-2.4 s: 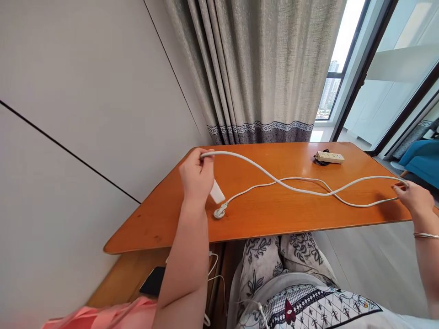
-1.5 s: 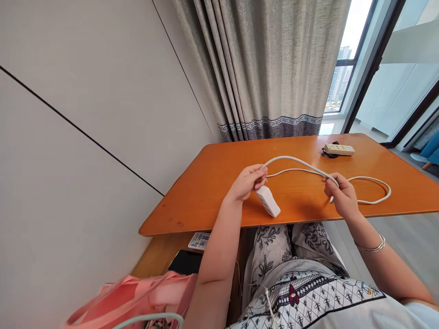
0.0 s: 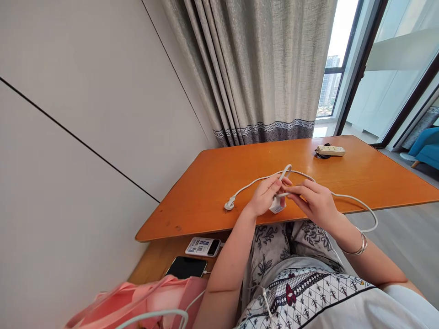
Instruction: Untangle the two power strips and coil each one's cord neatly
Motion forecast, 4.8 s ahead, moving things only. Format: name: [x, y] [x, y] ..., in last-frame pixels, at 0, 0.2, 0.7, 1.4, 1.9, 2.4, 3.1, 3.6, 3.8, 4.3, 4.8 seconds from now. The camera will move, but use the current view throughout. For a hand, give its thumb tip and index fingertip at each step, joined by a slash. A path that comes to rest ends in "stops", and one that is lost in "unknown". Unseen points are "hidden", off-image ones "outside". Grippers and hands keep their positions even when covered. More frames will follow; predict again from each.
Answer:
white power strip with blue sockets and white cord: [277, 204] [281, 225] [277, 228] [285, 214] [275, 199] [276, 204] [267, 195] [275, 220] [279, 227] [276, 242] [276, 247]
left hand: [282, 179]/[287, 185] [278, 179]/[283, 193] [282, 181]/[285, 194] [262, 168]/[261, 187] [243, 163]/[246, 180] [256, 174]/[268, 180] [258, 177]/[263, 157] [274, 189]/[286, 187] [278, 188]/[280, 197] [285, 201]/[288, 211] [273, 192]/[276, 209]
right hand: [291, 194]/[284, 193] [285, 181]/[285, 174] [282, 179]/[290, 187] [293, 186]/[286, 179] [300, 196]/[289, 184] [295, 208]/[283, 199] [289, 207]/[284, 202] [279, 209]/[276, 192] [276, 199]/[277, 170] [283, 207]/[290, 195] [292, 183]/[305, 195]

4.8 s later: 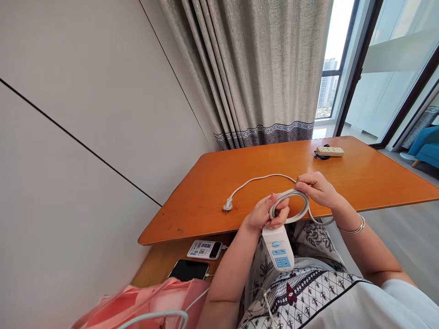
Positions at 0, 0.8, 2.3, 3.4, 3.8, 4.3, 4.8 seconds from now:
white power strip with blue sockets and white cord: [278, 247] [281, 245] [280, 219] [263, 175] [283, 234] [281, 246] [260, 213]
left hand: [274, 193]/[277, 210] [270, 192]/[273, 209] [245, 174]/[251, 192] [277, 181]/[272, 177] [271, 187]/[283, 199] [253, 180]/[261, 197] [205, 170]/[215, 182]
right hand: [292, 183]/[305, 195] [292, 179]/[304, 192] [304, 199]/[299, 181] [294, 232]/[283, 220] [293, 186]/[284, 177] [294, 179]/[281, 185] [311, 188]/[303, 180]

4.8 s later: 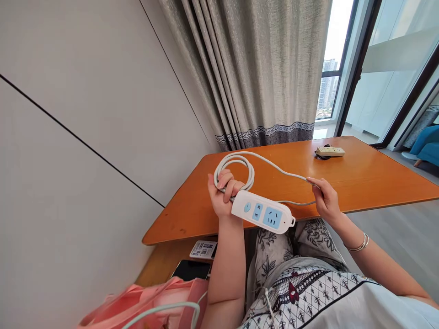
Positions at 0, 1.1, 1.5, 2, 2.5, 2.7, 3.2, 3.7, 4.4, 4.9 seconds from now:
white power strip with blue sockets and white cord: [261, 212] [285, 240] [285, 250] [277, 214] [274, 198] [265, 187] [261, 184] [284, 232] [285, 233] [286, 238]
left hand: [208, 170]/[218, 182] [269, 193]/[283, 211] [280, 203]/[283, 210] [229, 170]/[237, 182] [261, 184]/[260, 187] [269, 188]/[263, 192] [286, 189]/[278, 180] [285, 207]/[290, 205] [273, 182]/[280, 199] [280, 187]/[287, 199]
right hand: [312, 188]/[304, 179] [281, 199]/[275, 182] [285, 187]/[281, 196] [290, 187]/[284, 176] [287, 199]/[277, 192] [278, 220]/[268, 195] [296, 208]/[283, 206] [291, 175]/[283, 154] [291, 174]/[289, 165] [305, 159]/[306, 156]

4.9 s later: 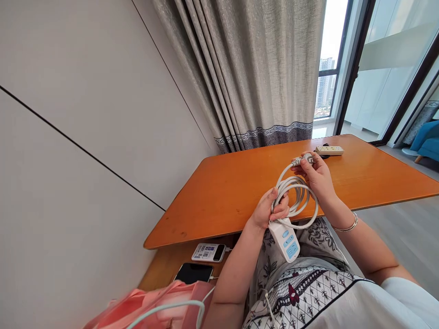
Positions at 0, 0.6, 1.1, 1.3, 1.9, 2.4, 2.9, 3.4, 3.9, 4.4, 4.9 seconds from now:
white power strip with blue sockets and white cord: [285, 238] [283, 226] [279, 233] [279, 224] [284, 220] [283, 222] [282, 222] [286, 229] [282, 208] [282, 201] [286, 191]
left hand: [277, 187]/[285, 199] [274, 185]/[278, 190] [285, 193]/[280, 197] [285, 187]/[278, 182] [278, 179]/[279, 174] [288, 190]/[287, 175] [287, 190]/[287, 173] [290, 190]/[292, 185] [262, 159]/[260, 160] [269, 175]/[274, 172] [285, 179]/[285, 180]
right hand: [302, 158]/[303, 156] [296, 189]/[297, 169] [287, 182]/[295, 176] [290, 180]/[298, 177] [298, 179]/[298, 176] [298, 174]/[300, 177] [299, 176]/[303, 179] [287, 184]/[290, 183] [284, 221]/[275, 201] [288, 208]/[284, 195] [289, 183]/[287, 180]

